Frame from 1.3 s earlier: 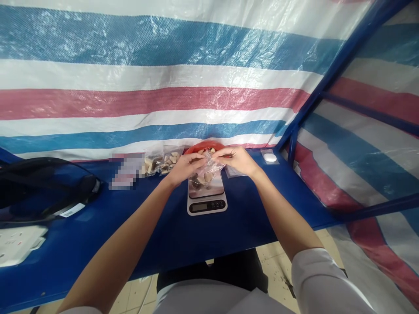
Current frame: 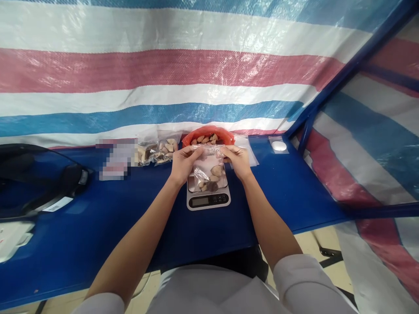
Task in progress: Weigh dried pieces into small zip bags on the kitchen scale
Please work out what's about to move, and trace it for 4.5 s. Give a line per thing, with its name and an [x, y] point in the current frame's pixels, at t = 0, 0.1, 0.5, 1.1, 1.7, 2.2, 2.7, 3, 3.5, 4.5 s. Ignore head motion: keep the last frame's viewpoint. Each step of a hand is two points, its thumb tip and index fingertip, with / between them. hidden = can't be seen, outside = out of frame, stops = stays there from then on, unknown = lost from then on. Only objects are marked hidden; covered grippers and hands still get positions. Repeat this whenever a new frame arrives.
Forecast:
clear zip bag filled with dried pieces: [209, 170] [209, 171] [209, 172] [208, 173] [208, 174] [208, 175] [209, 177] stops
left hand: [205, 148]/[204, 153] [204, 150]/[203, 154] [199, 152]/[199, 156] [197, 154]/[197, 157] [197, 155]/[197, 158] [201, 156]/[200, 158] [203, 158]/[203, 159] stops
right hand: [220, 147]/[220, 149] [220, 147]/[220, 150] [219, 148]/[220, 151] [217, 150]/[217, 154] [217, 151]/[216, 155] [215, 153]/[216, 155] [214, 154]/[213, 156] [213, 155]/[212, 157] stops

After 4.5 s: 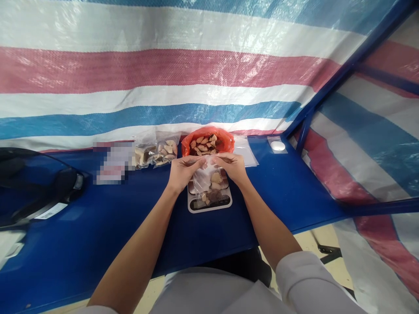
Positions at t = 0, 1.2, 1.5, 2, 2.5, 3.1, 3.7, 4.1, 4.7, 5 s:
clear zip bag filled with dried pieces: [209, 181] [210, 179] [210, 179] [209, 178] [208, 179] [207, 177] [186, 162] [150, 147] [145, 148] [147, 153]
left hand: [206, 160]/[204, 160] [202, 158]/[202, 161] [202, 158]/[203, 162] [199, 156]/[199, 159] [203, 157]/[201, 159] [200, 155]/[200, 159] [170, 145]/[174, 150] [142, 146]/[133, 135] [140, 146]/[143, 137] [141, 148]/[146, 140]
right hand: [213, 159]/[213, 160] [214, 156]/[212, 157] [211, 158]/[211, 159] [215, 155]/[214, 158] [213, 157]/[213, 161] [215, 153]/[214, 158] [193, 155]/[193, 147] [157, 139]/[159, 135] [145, 138]/[142, 133] [151, 154]/[147, 144]

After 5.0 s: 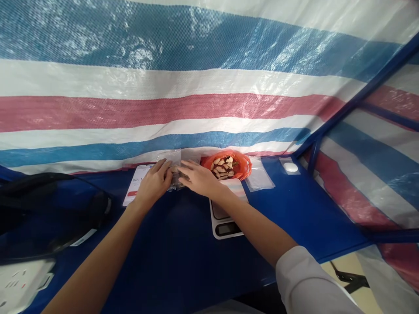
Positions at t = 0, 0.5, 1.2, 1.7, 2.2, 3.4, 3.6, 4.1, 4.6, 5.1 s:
clear zip bag: [259, 174] [259, 174] [259, 174] [259, 174] [259, 174] [259, 174] [259, 173] [259, 177] [265, 186] [245, 182]
left hand: [170, 170]/[172, 162] [173, 169]/[173, 161] [202, 191]/[202, 180] [203, 201]/[200, 188] [204, 201]/[200, 187] [205, 199]/[203, 186] [206, 199]/[202, 186] [205, 197]/[202, 187] [216, 187]/[216, 182] [231, 178]/[230, 166]
right hand: [180, 176]/[175, 167] [182, 183]/[178, 171] [241, 189]/[234, 179] [252, 194]/[249, 182] [252, 195]/[249, 183] [253, 181]/[249, 175] [253, 180]/[250, 178] [263, 177]/[259, 175] [272, 183]/[266, 179] [249, 183]/[242, 178]

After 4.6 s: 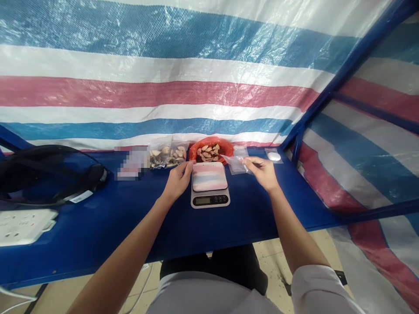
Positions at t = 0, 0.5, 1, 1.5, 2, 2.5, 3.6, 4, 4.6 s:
clear zip bag: [235, 163] [214, 156] [210, 156] [206, 151] [200, 159] [202, 154] [196, 158] [196, 158] [203, 156]
left hand: [193, 162]/[197, 162] [205, 154]/[209, 148] [204, 157]/[211, 150] [199, 148]/[199, 150] [199, 154]/[200, 154] [198, 150]/[197, 153] [201, 148]/[198, 155] [202, 151]/[197, 160] [210, 157]/[203, 143]
right hand: [242, 161]/[240, 160] [217, 157]/[215, 155] [216, 154]/[213, 157] [224, 143]/[216, 149] [201, 150]/[200, 151] [206, 147]/[203, 143] [200, 153]/[200, 155] [202, 154]/[203, 158] [211, 152]/[213, 157]

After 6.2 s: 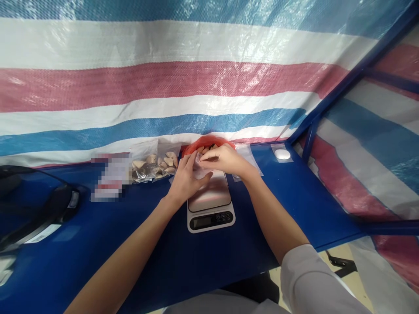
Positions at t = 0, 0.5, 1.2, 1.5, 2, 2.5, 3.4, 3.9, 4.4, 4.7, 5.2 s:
clear zip bag: [201, 173] [200, 171] [189, 166] [187, 164] [187, 164] [186, 164] [187, 165] [191, 172] [191, 172] [187, 167] [182, 166]
left hand: [210, 173]/[201, 150] [213, 173]/[199, 148] [198, 160]/[190, 149] [195, 159]/[188, 148] [196, 160]/[189, 149] [196, 159]/[190, 150] [198, 160]/[192, 150] [205, 167]/[202, 152] [203, 167]/[199, 151] [198, 161]/[193, 153] [192, 160]/[187, 148]

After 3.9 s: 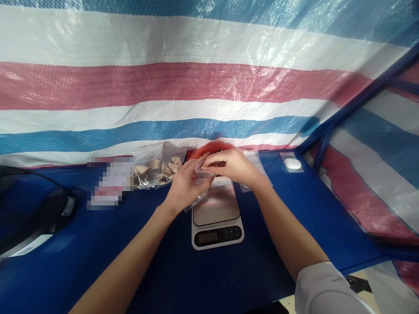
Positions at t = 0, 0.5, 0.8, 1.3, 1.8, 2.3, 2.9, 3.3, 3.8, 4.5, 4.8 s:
clear zip bag: [198, 181] [198, 180] [195, 175] [189, 173] [191, 174] [191, 174] [199, 181] [198, 183] [192, 176] stops
left hand: [214, 176]/[210, 160] [211, 176]/[208, 158] [206, 169]/[201, 160] [201, 167]/[195, 154] [204, 169]/[198, 156] [204, 169]/[200, 158] [211, 178]/[210, 159] [211, 177]/[210, 161] [205, 170]/[201, 158] [205, 171]/[200, 160] [205, 171]/[201, 162]
right hand: [205, 169]/[201, 170] [204, 170]/[197, 169] [215, 164]/[210, 165] [206, 175]/[205, 175] [207, 172]/[206, 173] [211, 166]/[207, 169] [207, 168]/[202, 168] [203, 171]/[196, 173] [215, 161]/[210, 163] stops

